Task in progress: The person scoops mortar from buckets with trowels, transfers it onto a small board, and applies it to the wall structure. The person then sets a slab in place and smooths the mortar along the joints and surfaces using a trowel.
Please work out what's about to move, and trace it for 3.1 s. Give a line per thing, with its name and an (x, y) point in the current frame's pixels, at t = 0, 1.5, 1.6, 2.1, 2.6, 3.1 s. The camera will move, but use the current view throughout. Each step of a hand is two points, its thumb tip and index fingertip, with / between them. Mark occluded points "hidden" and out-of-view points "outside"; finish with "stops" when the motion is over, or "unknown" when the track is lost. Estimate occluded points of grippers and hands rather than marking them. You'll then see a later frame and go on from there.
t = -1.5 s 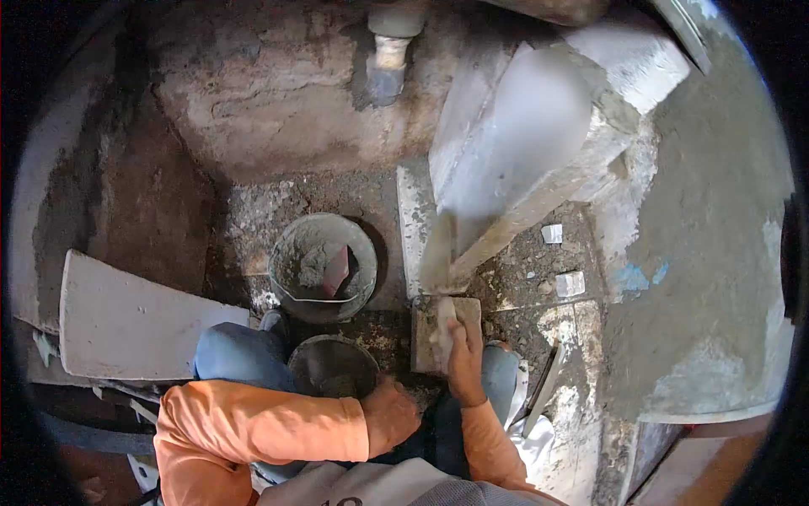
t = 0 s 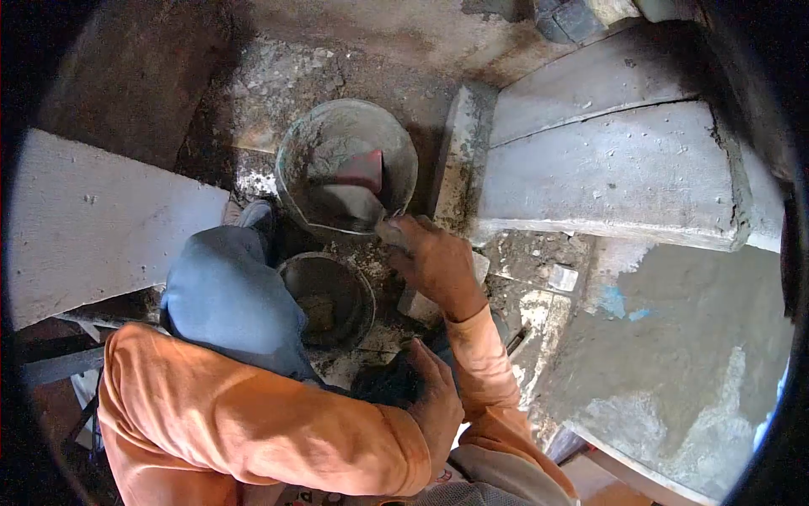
pointed steel trowel: (358, 209) (421, 192) (414, 195) (437, 205) (455, 210) (475, 210)
left hand: (420, 410)/(410, 380) (435, 402)/(424, 372) (433, 398)/(422, 369) (376, 264)/(374, 251) (336, 251)/(331, 232) (402, 135)/(399, 105)
right hand: (398, 252)/(400, 225) (432, 265)/(450, 237) (433, 263)/(452, 232) (442, 263)/(453, 246) (459, 267)/(467, 250) (469, 264)/(470, 251)

